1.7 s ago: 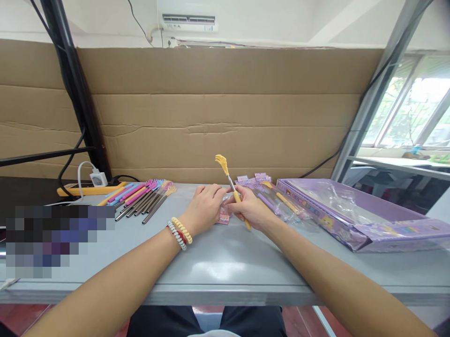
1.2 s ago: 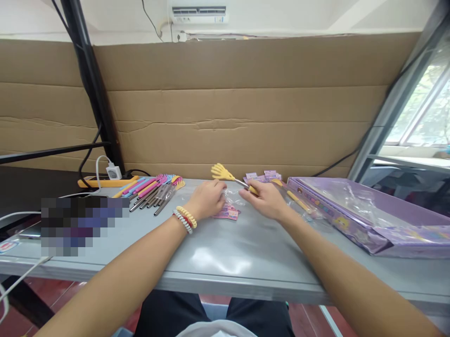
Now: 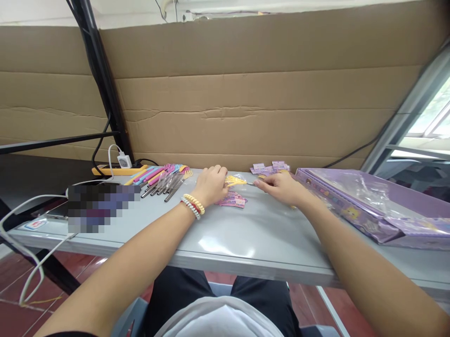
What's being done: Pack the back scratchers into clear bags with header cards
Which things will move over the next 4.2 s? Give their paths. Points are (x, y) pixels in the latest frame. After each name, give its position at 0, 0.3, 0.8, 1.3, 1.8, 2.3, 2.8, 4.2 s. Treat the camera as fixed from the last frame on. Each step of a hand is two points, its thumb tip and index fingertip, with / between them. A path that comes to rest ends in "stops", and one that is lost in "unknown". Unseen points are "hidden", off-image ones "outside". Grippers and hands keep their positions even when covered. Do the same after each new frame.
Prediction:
yellow back scratcher: (252, 184) (252, 185) (250, 187) (239, 188) (225, 187) (204, 191) (205, 190) (228, 175)
clear plastic bag: (210, 181) (211, 183) (212, 187) (211, 187) (211, 187) (201, 190) (202, 190) (229, 175)
left hand: (225, 184)/(225, 178) (227, 187)/(228, 182) (229, 191)/(233, 185) (224, 187)/(226, 186) (224, 189)/(226, 186) (234, 197)/(235, 194) (238, 200)/(240, 197) (227, 178)/(231, 176)
right hand: (253, 182)/(274, 191) (253, 183)/(273, 191) (251, 185)/(268, 193) (255, 193)/(266, 194) (250, 192)/(252, 183) (241, 200)/(245, 194) (240, 203)/(248, 208) (263, 176)/(264, 159)

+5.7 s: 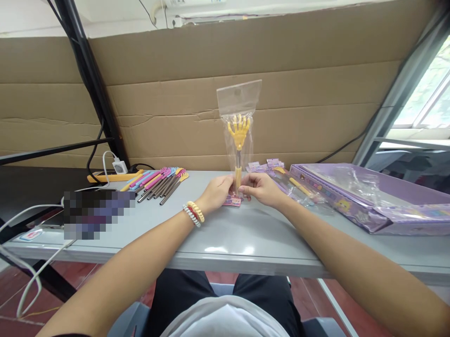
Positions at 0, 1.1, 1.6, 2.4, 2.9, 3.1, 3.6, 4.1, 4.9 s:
yellow back scratcher: (238, 157) (267, 172) (264, 174) (254, 164) (215, 154) (209, 154) (218, 175) (222, 184) (221, 186)
clear plastic bag: (239, 140) (281, 161) (278, 165) (268, 155) (221, 148) (216, 147) (225, 173) (228, 183) (228, 185)
left hand: (233, 176)/(235, 191) (248, 192)/(237, 198) (249, 196)/(236, 202) (236, 176)/(222, 190) (206, 164)/(196, 178) (202, 164)/(193, 179) (212, 180)/(199, 192) (215, 185)/(201, 197) (215, 182)/(203, 196)
right hand: (238, 190)/(242, 190) (241, 196)/(239, 203) (240, 201)/(233, 203) (240, 191)/(241, 192) (297, 162)/(297, 166) (297, 171)/(298, 175) (284, 181)/(288, 184) (282, 183)/(287, 186) (281, 183)/(286, 186)

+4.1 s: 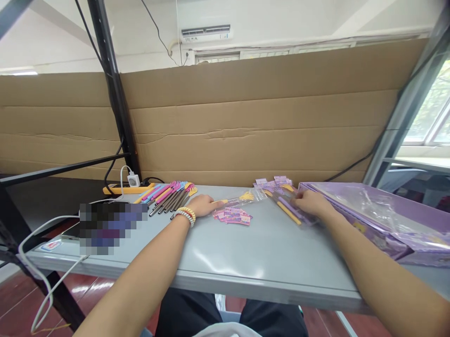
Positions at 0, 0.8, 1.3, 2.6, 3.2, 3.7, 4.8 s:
right hand: (292, 201)/(297, 205) (291, 201)/(296, 204) (291, 200)/(297, 204) (289, 200)/(293, 202) (286, 200)/(292, 203) (284, 200)/(292, 203) (243, 221)/(241, 210)

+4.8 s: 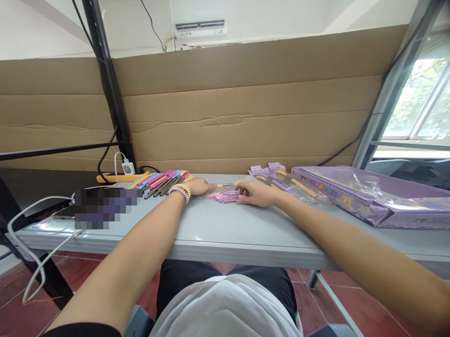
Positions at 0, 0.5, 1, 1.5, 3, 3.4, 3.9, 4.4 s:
pink header card: hidden hidden (239, 197) (244, 198) (266, 172) (263, 173) (259, 177) hidden
right hand: (237, 201)/(235, 193) (241, 201)/(247, 199) (243, 202)/(246, 197) (245, 204)/(247, 197) (264, 177)/(269, 181) (261, 173)/(264, 179) (258, 177)/(262, 182) (264, 190)/(266, 191)

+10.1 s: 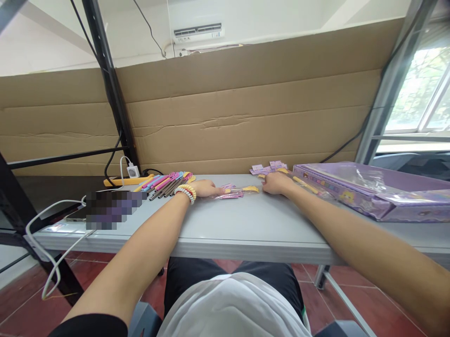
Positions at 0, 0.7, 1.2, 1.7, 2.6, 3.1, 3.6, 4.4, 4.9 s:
yellow back scratcher: (234, 190) (232, 187) (231, 181) (230, 179) (231, 180) (233, 181) (234, 183) stops
clear plastic bag: (240, 190) (239, 186) (238, 181) (238, 179) (239, 179) (240, 181) (240, 183) (241, 182) (240, 186)
left hand: (228, 190)/(213, 198) (225, 189)/(213, 195) (223, 180)/(213, 186) (223, 179)/(212, 185) (224, 179)/(214, 184) (224, 182)/(214, 186) (226, 183)/(215, 188) stops
right hand: (264, 188)/(266, 185) (268, 172)/(269, 180) (267, 172)/(267, 174) (272, 175)/(269, 170) (268, 172)/(267, 168) (269, 172)/(267, 168) (268, 173)/(265, 168) (270, 171)/(263, 166) (268, 178)/(260, 181)

